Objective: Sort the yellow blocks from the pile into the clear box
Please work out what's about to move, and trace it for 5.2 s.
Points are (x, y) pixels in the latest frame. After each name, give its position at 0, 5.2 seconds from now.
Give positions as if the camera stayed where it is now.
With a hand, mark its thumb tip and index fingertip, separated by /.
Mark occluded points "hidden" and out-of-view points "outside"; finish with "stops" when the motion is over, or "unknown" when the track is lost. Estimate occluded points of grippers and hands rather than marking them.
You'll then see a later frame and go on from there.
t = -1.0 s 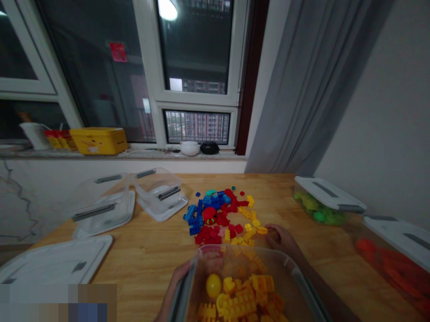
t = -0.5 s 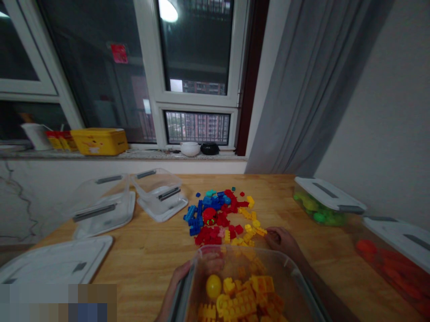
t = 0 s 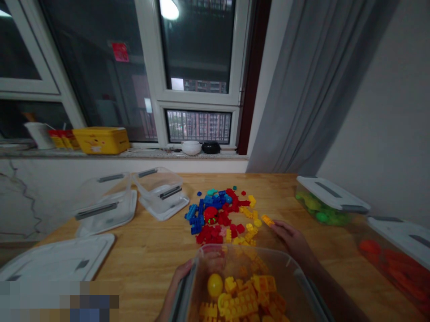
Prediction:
right hand: (271, 226)/(268, 225) (262, 238)/(263, 236)

